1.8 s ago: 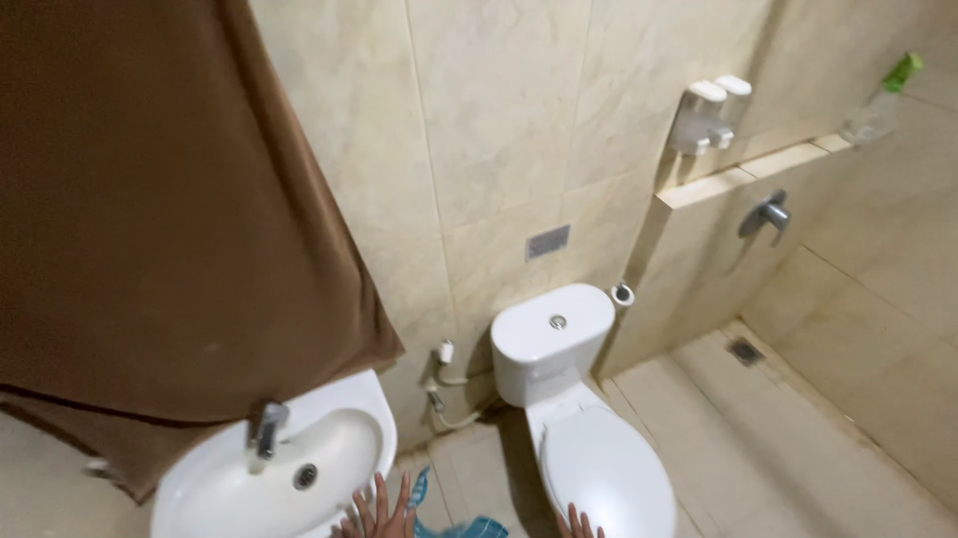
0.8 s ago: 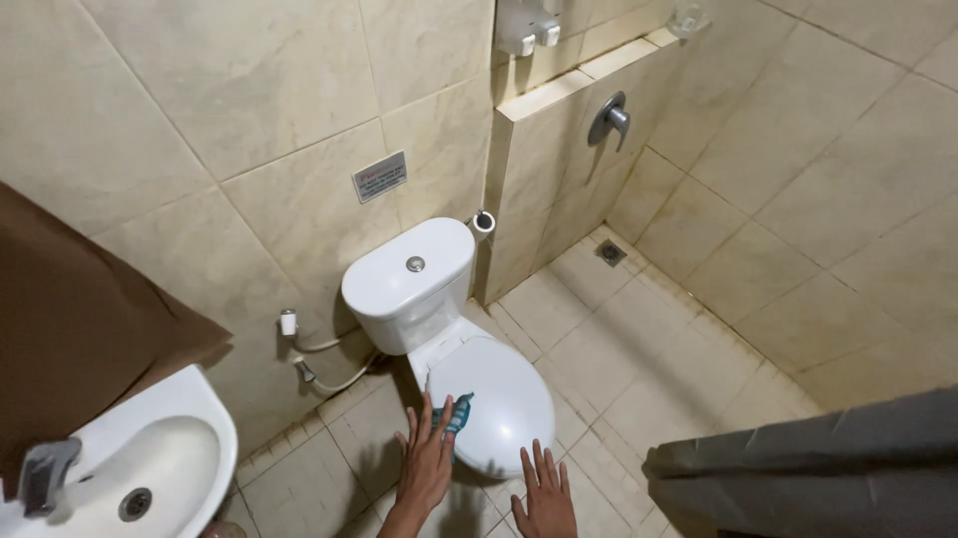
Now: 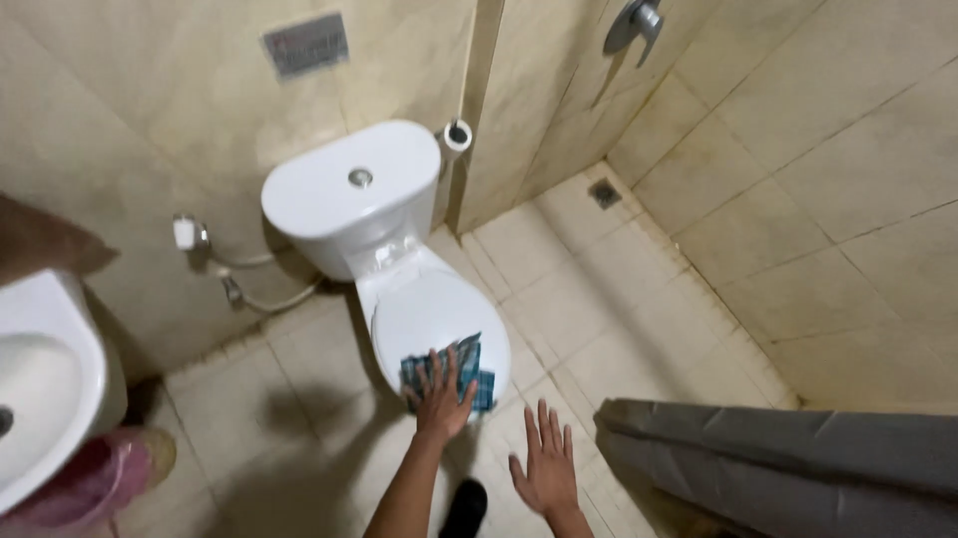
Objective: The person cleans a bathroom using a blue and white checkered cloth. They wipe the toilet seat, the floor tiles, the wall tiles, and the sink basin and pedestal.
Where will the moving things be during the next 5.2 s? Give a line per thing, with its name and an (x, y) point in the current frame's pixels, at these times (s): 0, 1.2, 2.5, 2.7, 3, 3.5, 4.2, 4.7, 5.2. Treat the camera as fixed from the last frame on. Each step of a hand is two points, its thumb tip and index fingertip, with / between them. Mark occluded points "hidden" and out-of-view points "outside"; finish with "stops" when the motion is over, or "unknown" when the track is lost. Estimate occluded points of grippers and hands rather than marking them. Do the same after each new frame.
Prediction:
blue and white checkered cloth: (452, 375) (446, 390) (443, 391) (445, 389) (449, 396) (450, 401) (449, 390) (453, 397) (459, 403)
left hand: (473, 385)/(448, 353) (432, 407)/(423, 379) (438, 396)/(425, 376) (439, 395)/(425, 375) (443, 398)/(430, 377) (444, 404)/(428, 384) (444, 396)/(430, 374) (449, 403)/(433, 381) (456, 409)/(441, 391)
right hand: (513, 465)/(531, 412) (455, 426)/(464, 386) (443, 391)/(448, 361) (446, 390)/(450, 359) (452, 400)/(454, 370) (452, 403)/(454, 373) (451, 389)/(454, 360) (455, 396)/(459, 367) (461, 404)/(469, 376)

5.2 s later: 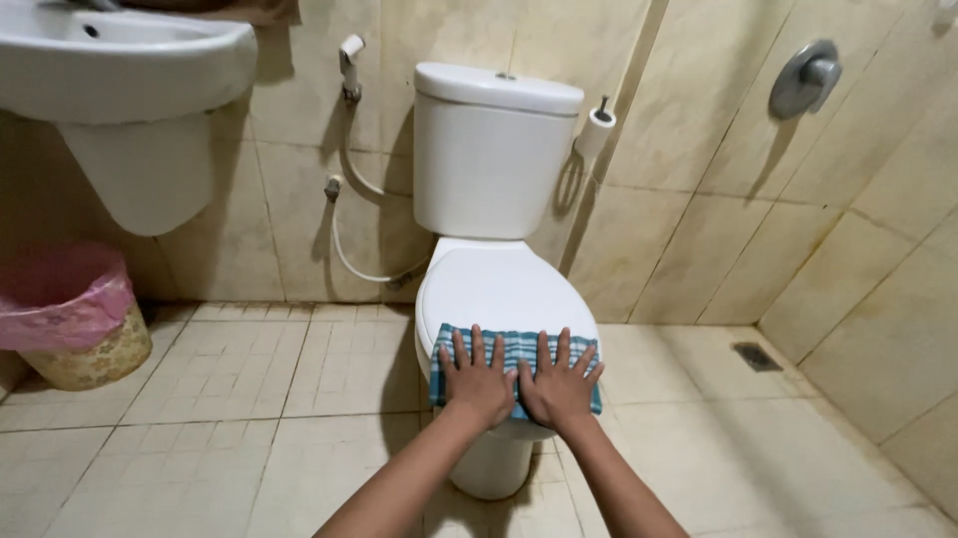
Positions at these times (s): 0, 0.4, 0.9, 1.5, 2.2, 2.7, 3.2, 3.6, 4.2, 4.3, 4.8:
blue and white checkered cloth: (516, 366) (515, 336) (504, 268) (504, 307) (506, 364) (511, 312) (506, 259) (505, 273) (498, 344) (500, 360) (520, 372)
left hand: (509, 368)/(496, 335) (512, 334)/(502, 305) (501, 263)/(494, 245) (500, 308)/(496, 281) (503, 369)/(493, 331) (508, 311)/(501, 284) (501, 254)/(495, 238) (501, 272)/(495, 252) (493, 352)/(486, 318) (495, 366)/(491, 331) (514, 369)/(518, 337)
right hand: (520, 364)/(544, 331) (518, 332)/(535, 303) (507, 261)/(523, 247) (506, 301)/(521, 277) (508, 359)/(530, 325) (514, 305)/(531, 283) (507, 251)/(520, 237) (507, 268)/(521, 251) (497, 341)/(513, 308) (500, 354)/(517, 321) (521, 373)/(533, 338)

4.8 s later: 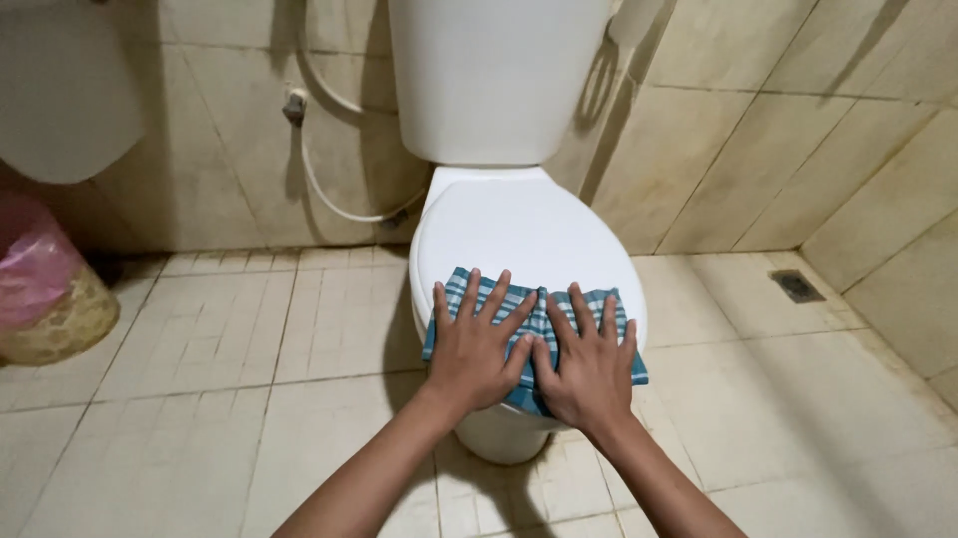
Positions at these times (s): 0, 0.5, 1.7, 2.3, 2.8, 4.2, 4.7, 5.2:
blue and white checkered cloth: (534, 339) (536, 356) (542, 367) (489, 349) (491, 356) (505, 362) (529, 376) (509, 359)
left hand: (528, 337)/(531, 294) (532, 365)/(533, 319) (546, 394)/(549, 337) (468, 360)/(482, 315) (478, 367)/(489, 321) (485, 372)/(496, 326) (534, 416)/(545, 355) (508, 391)/(521, 339)
right hand: (536, 339)/(549, 293) (543, 360)/(553, 314) (560, 378)/(556, 335) (487, 380)/(490, 335) (498, 388)/(499, 340) (515, 389)/(519, 342) (552, 403)/(548, 349) (522, 388)/(527, 334)

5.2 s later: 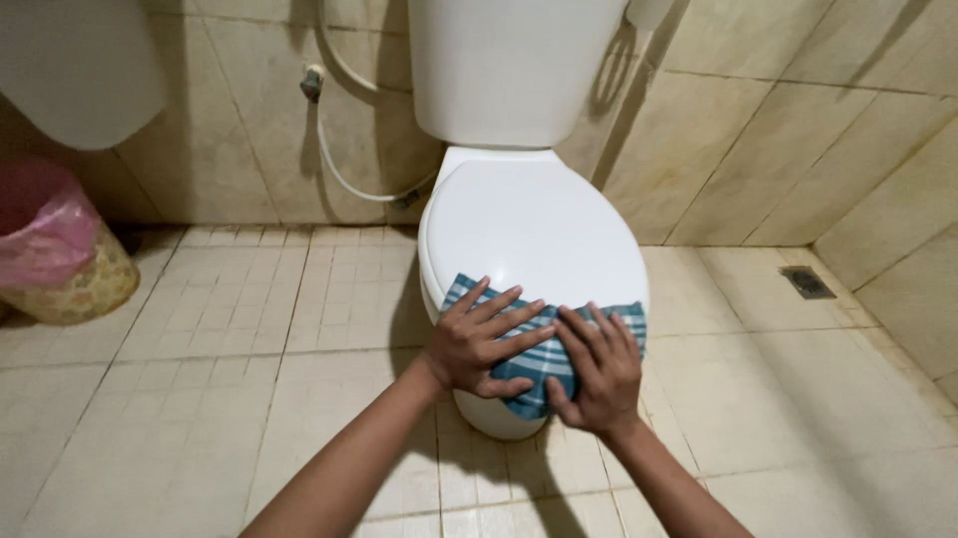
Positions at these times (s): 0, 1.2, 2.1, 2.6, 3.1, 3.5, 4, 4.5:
blue and white checkered cloth: (539, 347) (526, 353) (585, 364) (513, 344) (564, 351) (595, 342) (618, 312) (614, 295)
left hand: (536, 379)/(551, 328) (514, 368)/(525, 314) (579, 398)/(582, 345) (490, 357)/(506, 305) (542, 371)/(551, 321) (608, 376)/(589, 313) (637, 354)/(598, 292) (633, 330)/(597, 271)
right hand: (552, 376)/(559, 323) (549, 375)/(546, 331) (613, 356)/(598, 317) (533, 369)/(528, 329) (596, 355)/(586, 313) (630, 318)/(619, 281) (631, 281)/(625, 250) (630, 263)/(626, 237)

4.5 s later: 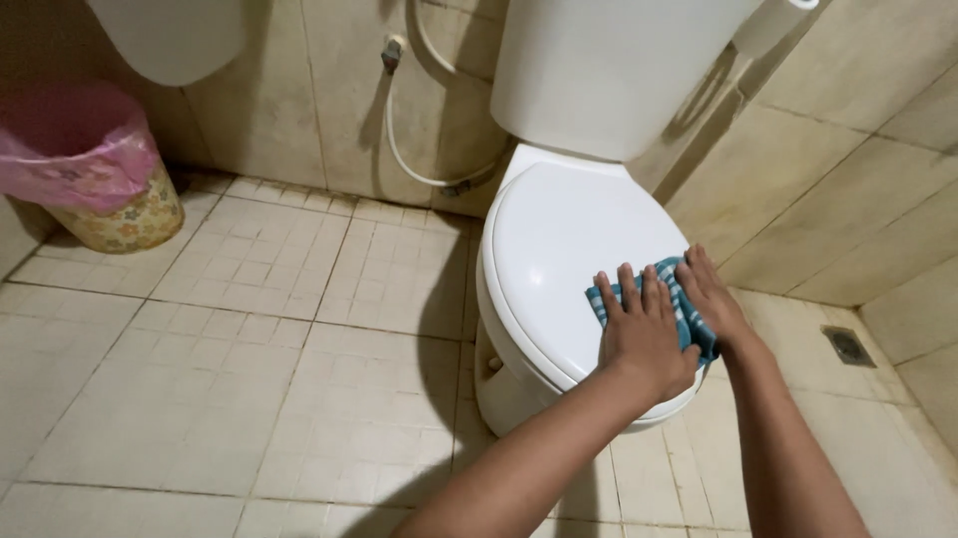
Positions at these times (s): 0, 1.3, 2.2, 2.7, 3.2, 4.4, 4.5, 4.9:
blue and white checkered cloth: (666, 308) (566, 310) (562, 317) (591, 350) (618, 315) (608, 367) (610, 366) (607, 345)
left hand: (690, 347)/(660, 280) (538, 305)/(554, 266) (536, 323)/(549, 278) (581, 357)/(593, 308) (608, 314)/(616, 272) (587, 380)/(611, 334) (584, 388)/(612, 339) (590, 345)/(610, 304)
right hand: (684, 277)/(683, 250) (549, 319)/(580, 266) (553, 326)/(569, 276) (592, 353)/(603, 303) (619, 309)/(628, 268) (608, 380)/(626, 328) (606, 384)/(629, 331) (609, 350)/(622, 298)

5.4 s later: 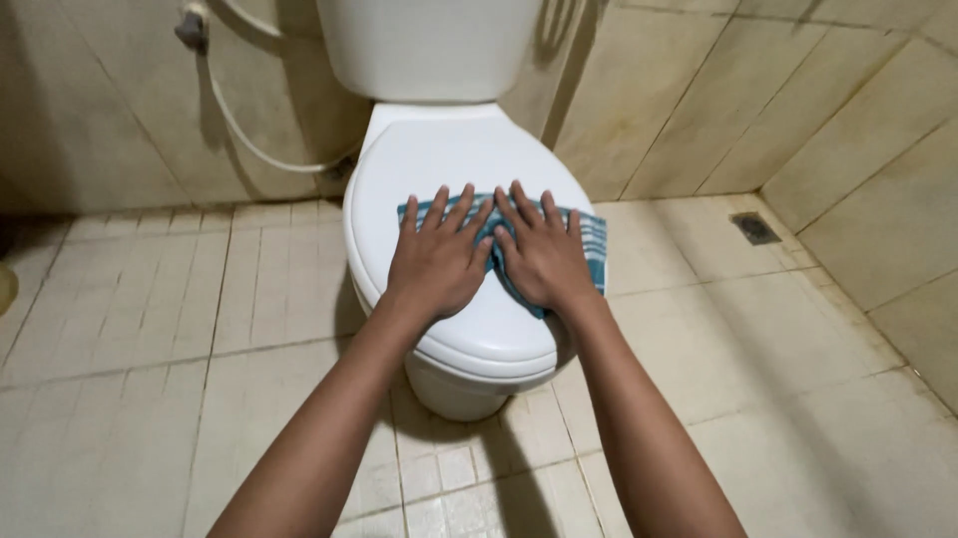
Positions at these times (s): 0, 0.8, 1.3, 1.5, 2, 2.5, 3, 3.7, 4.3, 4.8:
blue and white checkered cloth: (500, 247) (505, 329) (509, 339) (508, 304) (506, 269) (510, 319) (508, 276) (501, 301) (499, 325) (489, 232)
left hand: (486, 242)/(486, 200) (489, 343)/(499, 289) (496, 360)/(508, 307) (490, 308)/(496, 260) (494, 269)/(489, 225) (496, 329)/(498, 275) (492, 281)/(492, 233) (489, 314)/(488, 260) (484, 346)/(487, 284) (476, 229)/(472, 186)
right hand: (497, 237)/(498, 196) (511, 335)/(513, 279) (512, 356)/(517, 294) (510, 306)/(517, 253) (507, 259)/(510, 213) (516, 321)/(520, 266) (510, 276)/(512, 227) (509, 306)/(507, 255) (510, 337)/(502, 282) (491, 222)/(488, 182)

